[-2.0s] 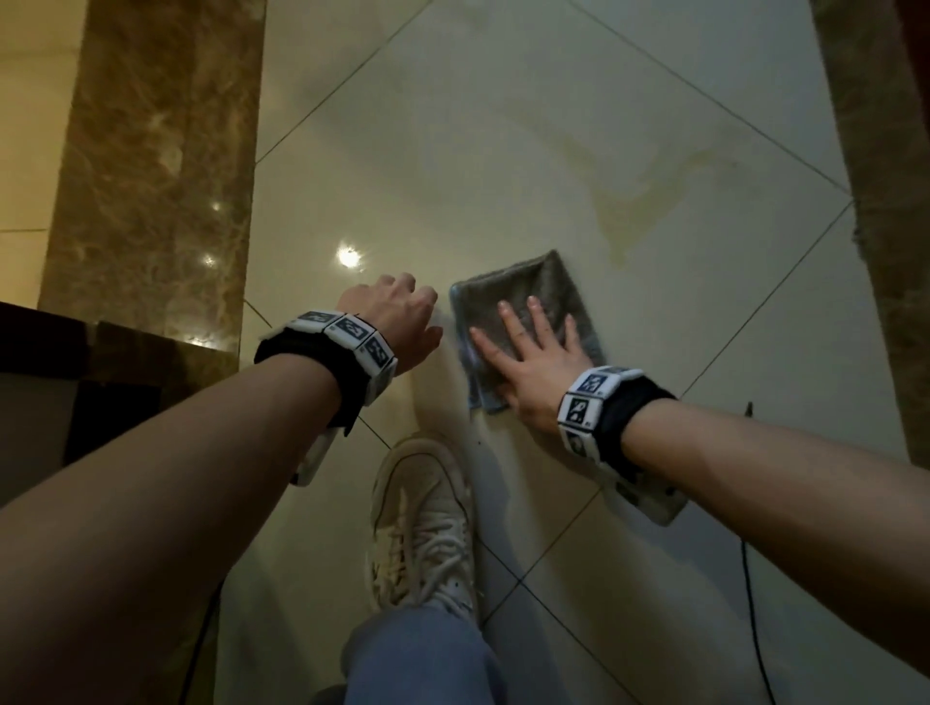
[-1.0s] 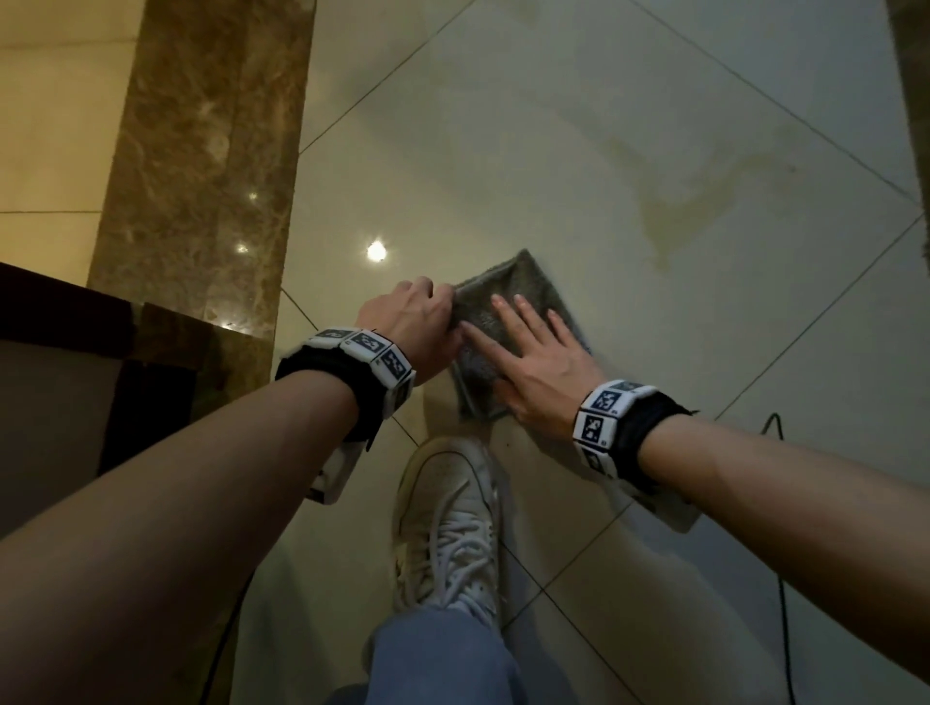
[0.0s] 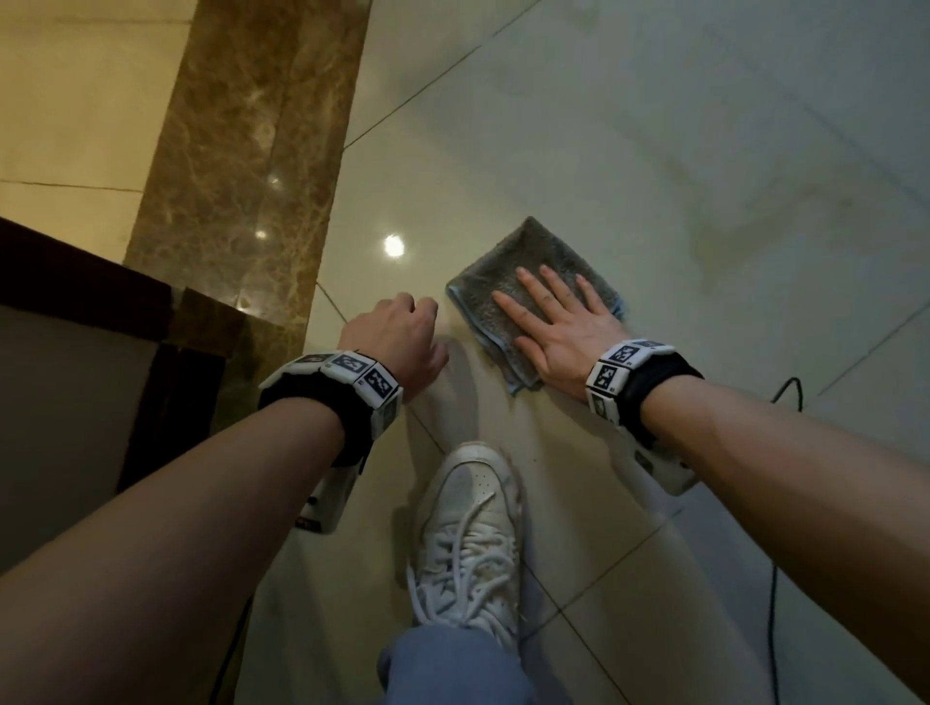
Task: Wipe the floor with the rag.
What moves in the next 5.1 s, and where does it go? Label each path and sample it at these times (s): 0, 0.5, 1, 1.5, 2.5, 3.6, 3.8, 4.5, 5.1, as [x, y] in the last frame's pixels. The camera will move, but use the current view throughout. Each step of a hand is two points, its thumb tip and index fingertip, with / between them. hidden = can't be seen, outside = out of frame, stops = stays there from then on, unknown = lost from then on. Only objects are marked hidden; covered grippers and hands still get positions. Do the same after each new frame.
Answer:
gray folded rag: [532, 298] [745, 334] [691, 334] [835, 323] [856, 316] [897, 273] [888, 263] [849, 284] [828, 259]
left hand: [445, 337]/[425, 319] [608, 336]/[589, 305] [598, 344]/[580, 313] [628, 331]/[611, 300] [724, 194]/[715, 171] [823, 114]/[814, 94] [835, 141]/[824, 122] [833, 161]/[831, 141] [780, 109]/[773, 90]
right hand: [516, 335]/[500, 289] [712, 360]/[715, 309] [640, 370]/[649, 312] [780, 339]/[814, 293] [797, 352]/[813, 295] [869, 308]/[834, 265] [837, 299]/[837, 244] [796, 334]/[799, 260] [775, 311]/[779, 240]

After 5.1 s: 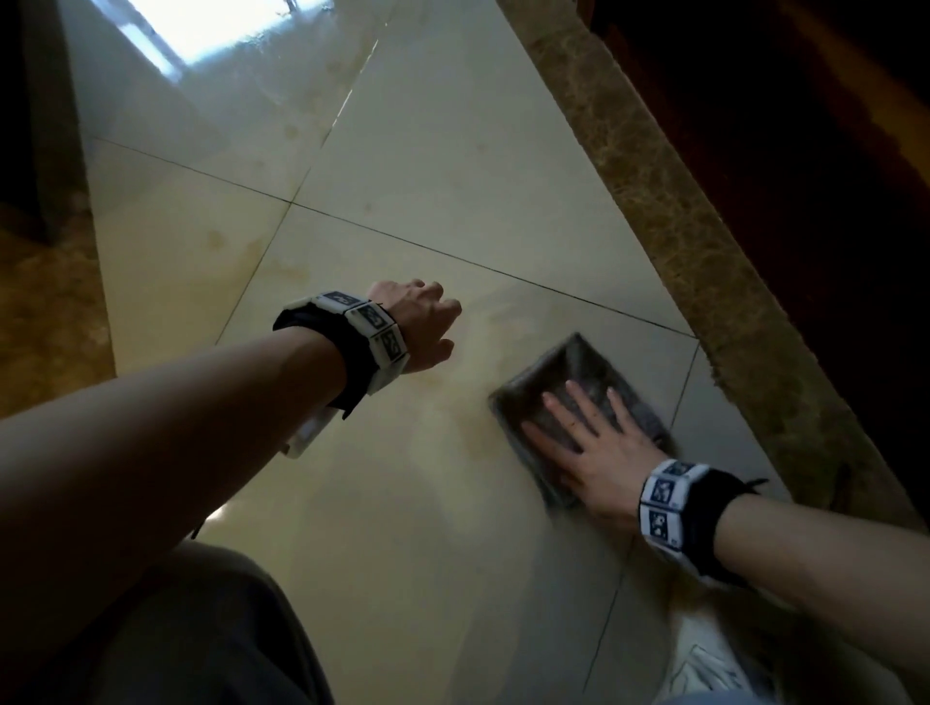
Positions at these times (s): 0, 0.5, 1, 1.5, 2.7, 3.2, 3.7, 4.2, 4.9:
gray folded rag: [574, 417] [561, 368] [500, 480] [496, 430] [464, 344] [388, 450] [381, 332] [362, 242] [330, 267]
left hand: [459, 334]/[454, 305] [438, 336]/[431, 307] [425, 351]/[418, 323] [396, 342]/[386, 318] [321, 356]/[315, 332] [296, 350]/[285, 331] [274, 308]/[262, 300] [196, 253]/[186, 255] [211, 238]/[203, 247]
right hand: [559, 482]/[528, 420] [555, 420]/[524, 364] [550, 534]/[498, 504] [513, 507]/[475, 451] [463, 383]/[428, 346] [431, 490]/[366, 472] [395, 396]/[345, 357] [395, 270]/[339, 262] [370, 285]/[318, 297]

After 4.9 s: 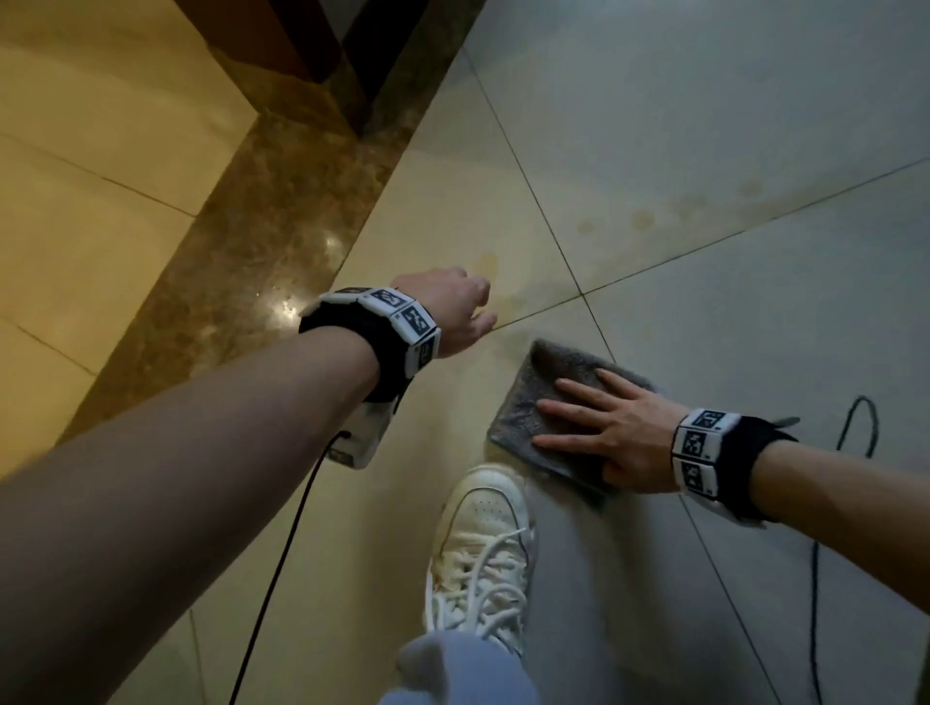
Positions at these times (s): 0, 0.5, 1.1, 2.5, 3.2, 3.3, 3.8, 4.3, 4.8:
gray folded rag: [568, 414] [514, 398] [491, 420] [429, 388] [388, 381] [401, 326] [349, 397] [465, 355] [764, 383]
left hand: [498, 313]/[480, 296] [426, 342]/[412, 331] [400, 330]/[391, 326] [368, 370]/[358, 378] [338, 360]/[325, 372] [332, 366]/[322, 377] [323, 370]/[310, 383] [422, 325]/[409, 331] [622, 272]/[600, 274]
right hand: [588, 470]/[532, 430] [532, 454]/[477, 415] [523, 480]/[467, 444] [448, 445]/[393, 413] [416, 430]/[359, 407] [414, 381]/[369, 341] [359, 454]/[312, 433] [471, 420]/[429, 375] [741, 446]/[727, 366]

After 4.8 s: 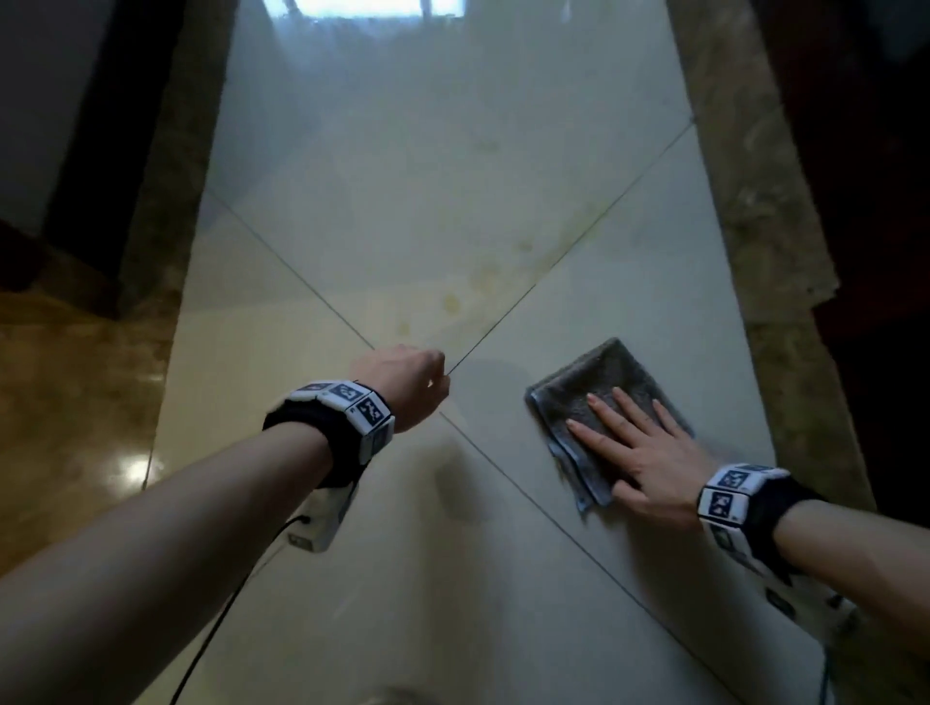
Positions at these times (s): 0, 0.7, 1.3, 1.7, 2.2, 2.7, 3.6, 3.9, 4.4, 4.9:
gray folded rag: [606, 419] [671, 441] [685, 352] [671, 326] [675, 320] [640, 324] [640, 293] [652, 249] [642, 282] [532, 384]
left hand: [449, 372]/[433, 376] [541, 253]/[521, 251] [558, 264]/[539, 261] [559, 271]/[539, 270] [569, 273]/[549, 267] [552, 271]/[530, 268] [545, 273]/[525, 277] [548, 265]/[533, 268] [530, 264]/[513, 269] [480, 248]/[463, 254]
right hand: [614, 483]/[573, 415] [661, 474]/[653, 422] [662, 380]/[664, 333] [629, 363]/[652, 306] [632, 348]/[654, 301] [588, 365]/[613, 305] [622, 335]/[609, 288] [623, 282]/[622, 234] [629, 321]/[615, 267] [528, 448]/[502, 418]

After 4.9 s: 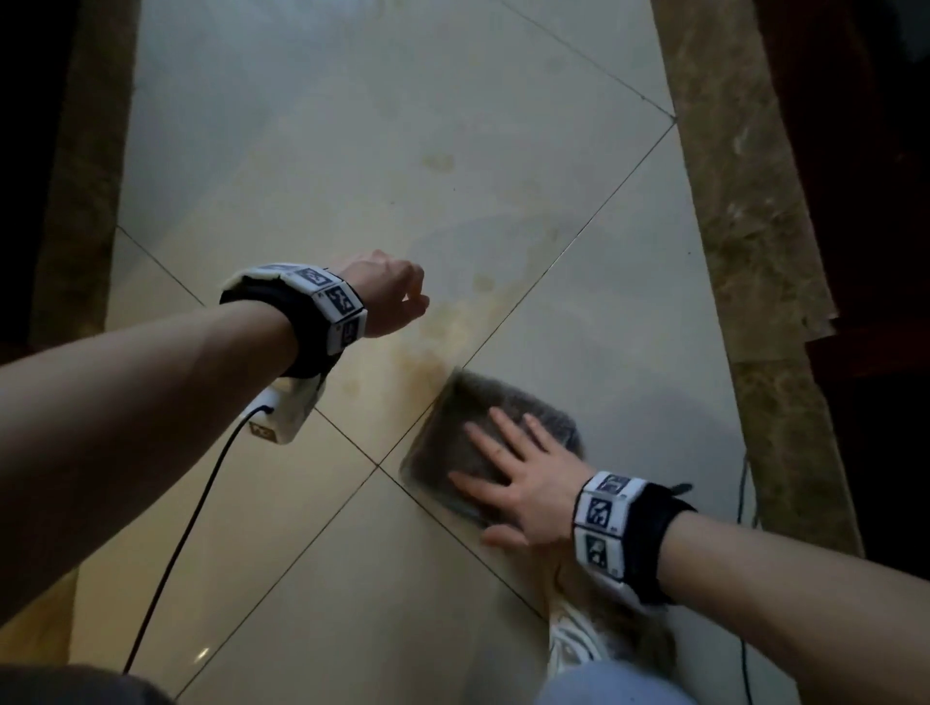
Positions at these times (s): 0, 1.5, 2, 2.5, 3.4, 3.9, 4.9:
gray folded rag: [491, 449] [384, 543] [367, 493] [382, 377] [426, 435] [519, 306] [434, 430]
left hand: [427, 297]/[411, 300] [340, 321]/[329, 314] [325, 329]/[316, 323] [328, 334]/[318, 325] [373, 343]/[364, 337] [383, 339]/[373, 336] [407, 334]/[398, 333]
right hand: [483, 535]/[461, 483] [431, 594]/[366, 559] [400, 587]/[347, 517] [378, 431]/[352, 379] [432, 532]/[397, 449] [495, 358]/[489, 302] [456, 501]/[418, 446]

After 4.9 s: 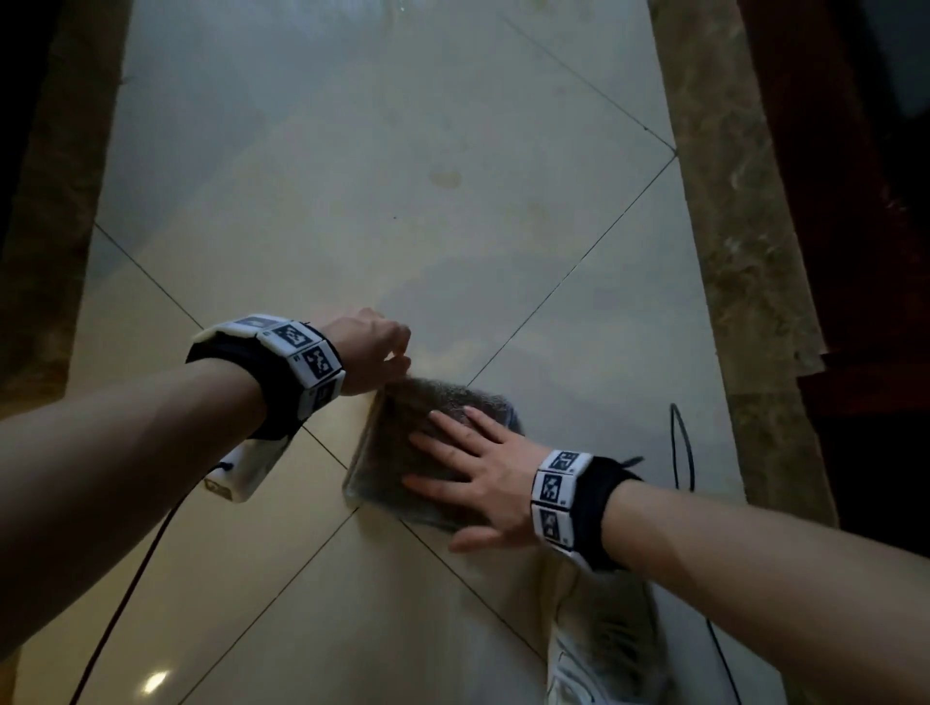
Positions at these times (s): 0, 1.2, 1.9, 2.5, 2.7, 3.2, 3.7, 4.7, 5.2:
gray folded rag: [432, 455] [613, 256] [610, 185] [603, 198] [603, 193] [602, 198] [563, 216] [519, 220] [490, 256]
left hand: [408, 355]/[398, 352] [417, 279]/[409, 262] [408, 116]/[391, 111] [502, 157]/[488, 148] [522, 143]/[507, 134] [490, 159]/[477, 150] [479, 168]/[467, 161] [445, 178]/[433, 171] [405, 195]/[393, 187]
right hand: [454, 532]/[414, 472] [561, 310]/[582, 249] [568, 247]/[579, 189] [574, 250]/[574, 195] [584, 217]/[578, 188] [553, 272]/[555, 196] [567, 280]/[522, 233] [538, 264]/[498, 249] [523, 297]/[471, 273]

